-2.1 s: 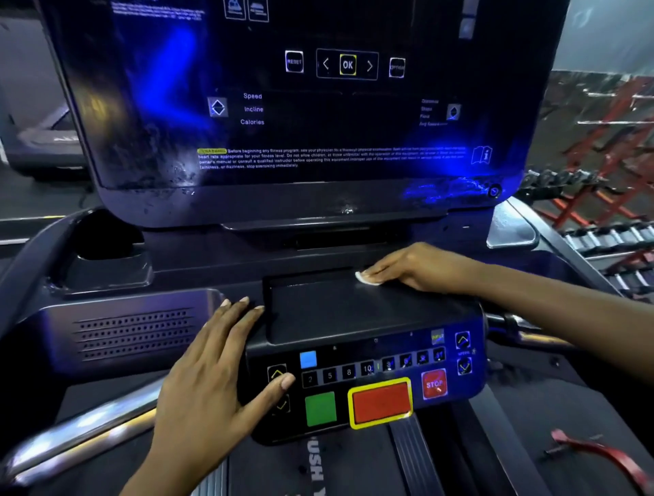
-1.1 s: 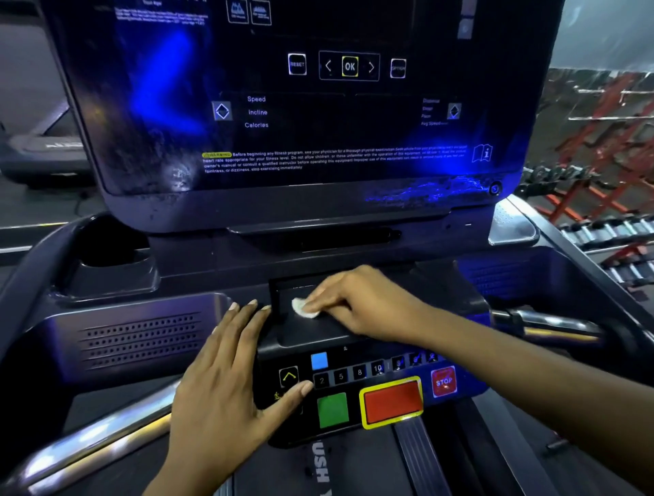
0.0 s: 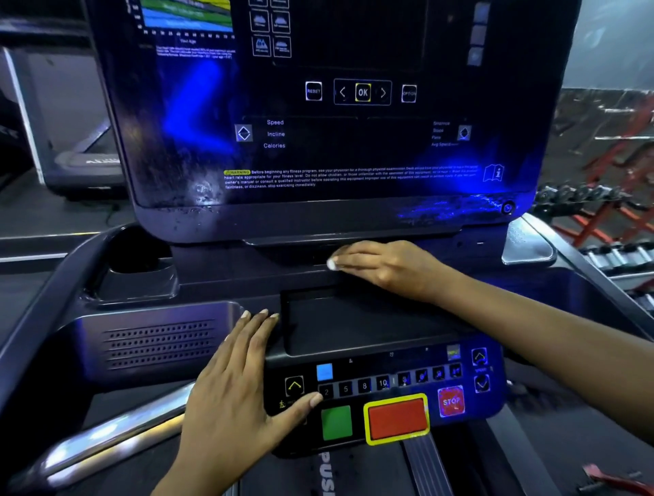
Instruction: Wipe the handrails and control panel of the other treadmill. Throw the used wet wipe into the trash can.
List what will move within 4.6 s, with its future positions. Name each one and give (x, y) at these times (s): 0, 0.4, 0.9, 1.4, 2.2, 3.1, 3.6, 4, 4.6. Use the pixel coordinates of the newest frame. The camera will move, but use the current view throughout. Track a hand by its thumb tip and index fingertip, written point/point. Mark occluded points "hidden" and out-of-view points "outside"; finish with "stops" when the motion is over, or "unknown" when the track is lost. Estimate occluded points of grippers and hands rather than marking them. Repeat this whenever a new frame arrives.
small folded white wet wipe: (333, 263) (408, 262) (304, 388) hidden hidden hidden hidden hidden hidden
left hand: (317, 388)/(272, 321) (318, 389)/(274, 320) outside unknown
right hand: (352, 262)/(335, 260) (430, 268)/(406, 260) (330, 393)/(302, 396) unknown

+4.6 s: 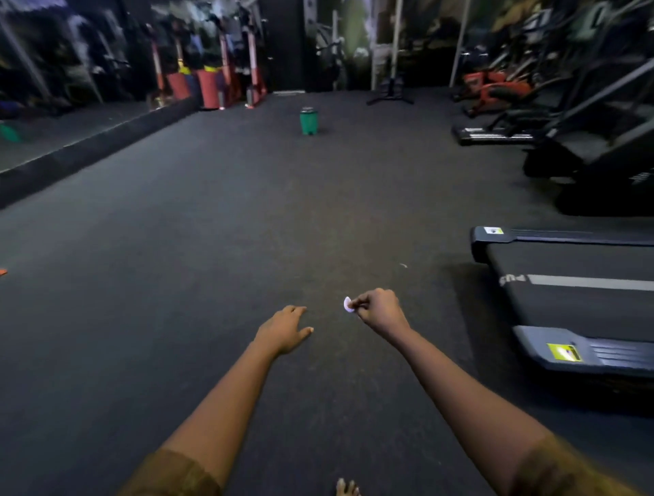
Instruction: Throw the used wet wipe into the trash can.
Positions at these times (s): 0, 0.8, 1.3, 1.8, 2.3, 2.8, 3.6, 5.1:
small folded white wet wipe: (348, 304) (421, 163) (449, 123) (441, 103) (425, 93) (396, 82) (355, 73) (307, 77)
left hand: (313, 327)/(305, 305) (392, 170)/(391, 165) (425, 127)/(425, 124) (427, 110)/(425, 108) (412, 97)/(409, 96) (387, 89)/(383, 89) (348, 79)/(344, 79) (301, 81)/(299, 82)
right hand: (351, 304)/(348, 306) (427, 164)/(421, 164) (454, 123)/(450, 123) (446, 103)/(442, 104) (429, 91)/(425, 92) (400, 81)/(397, 83) (357, 73)/(356, 74) (308, 76)/(307, 77)

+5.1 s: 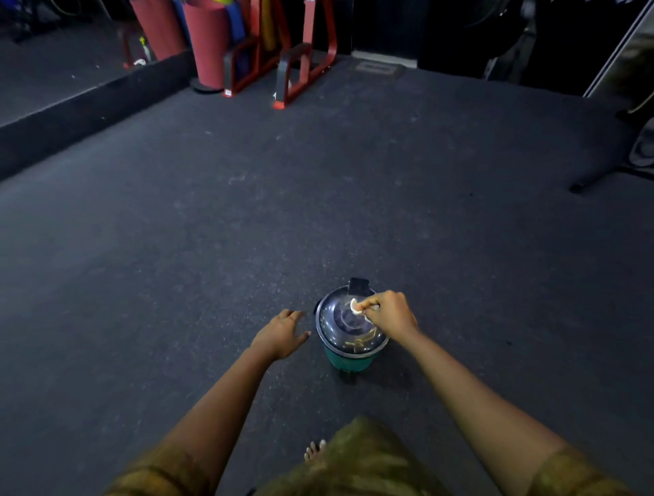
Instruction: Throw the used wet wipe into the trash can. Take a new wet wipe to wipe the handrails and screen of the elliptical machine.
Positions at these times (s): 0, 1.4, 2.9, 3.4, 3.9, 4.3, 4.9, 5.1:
small folded white wet wipe: (356, 306) (346, 296) hidden hidden hidden hidden hidden hidden
left hand: (311, 330)/(303, 308) (301, 306)/(297, 290) unknown
right hand: (366, 308)/(360, 305) (353, 290)/(346, 285) unknown

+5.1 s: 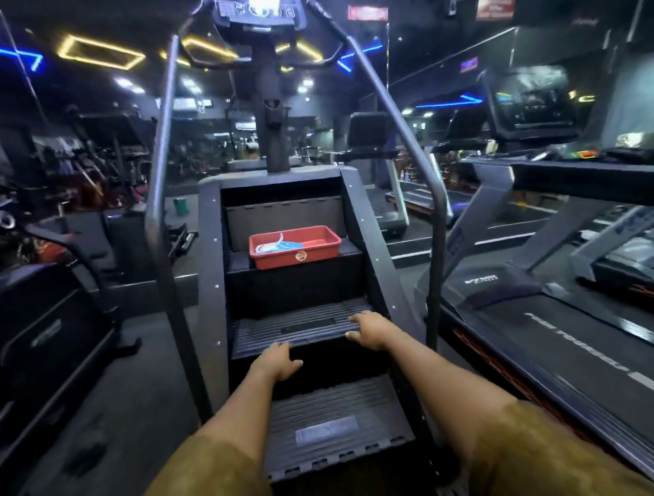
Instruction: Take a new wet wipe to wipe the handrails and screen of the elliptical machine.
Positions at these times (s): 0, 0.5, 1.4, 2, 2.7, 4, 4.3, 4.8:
white wet wipe sheet: hidden hidden hidden hidden (271, 242) (297, 270) (298, 322) (257, 481)
left hand: (301, 359)/(288, 343) (286, 286)/(278, 278) (272, 242)/(273, 232) (273, 250)/(273, 245) (273, 250)/(273, 244) (272, 274)/(269, 264) (268, 343)/(262, 337) outside
right hand: (346, 333)/(352, 317) (306, 265)/(308, 259) (282, 250)/(275, 243) (281, 244)/(279, 244) (284, 231)/(282, 232) (295, 259)/(292, 257) (289, 313)/(287, 312) (239, 467)/(233, 465)

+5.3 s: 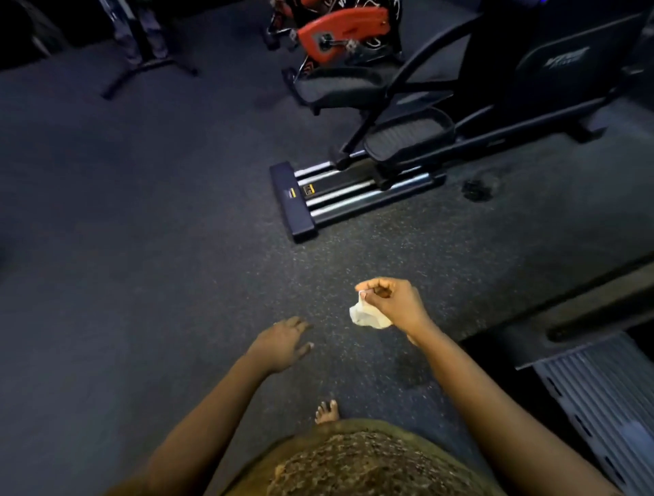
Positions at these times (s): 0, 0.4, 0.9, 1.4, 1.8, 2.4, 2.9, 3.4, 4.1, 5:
white wet wipe sheet: (369, 313) (399, 210) (503, 104) (564, 34) (562, 10) outside outside outside outside outside
left hand: (314, 332)/(312, 310) (354, 209)/(360, 198) (476, 92)/(488, 84) (544, 30)/(552, 23) outside outside outside outside outside outside
right hand: (361, 289)/(356, 284) (403, 180)/(399, 174) (511, 83)/(509, 76) (588, 4)/outside outside outside outside outside outside outside

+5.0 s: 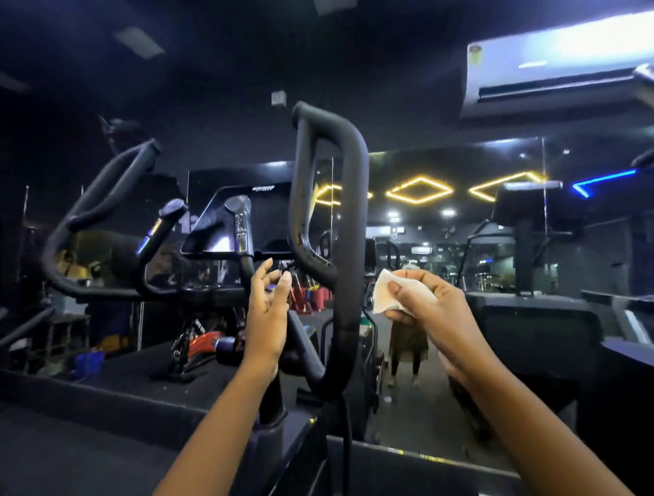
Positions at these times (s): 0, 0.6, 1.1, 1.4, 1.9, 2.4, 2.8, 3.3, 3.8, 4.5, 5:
white wet wipe sheet: (393, 294) (315, 142) (311, 188) (308, 172) (292, 183) (293, 140) (294, 225) (297, 197) (307, 260) (317, 250) (317, 261)
left hand: (284, 270)/(275, 254) (282, 188)/(294, 178) (276, 190)/(292, 178) (278, 195)/(293, 178) (271, 192)/(288, 175) (268, 195)/(277, 178) (269, 192)/(292, 179) (267, 194)/(293, 180) (265, 202)/(290, 189) (275, 200)/(292, 192) (263, 210)/(289, 193)
right hand: (386, 284)/(382, 279) (315, 141)/(309, 133) (306, 193)/(302, 182) (311, 173)/(300, 160) (304, 195)/(294, 193) (304, 144)/(294, 143) (302, 237)/(289, 223) (309, 207)/(295, 196) (321, 250)/(305, 252) (335, 252)/(313, 253) (329, 271)/(315, 265)

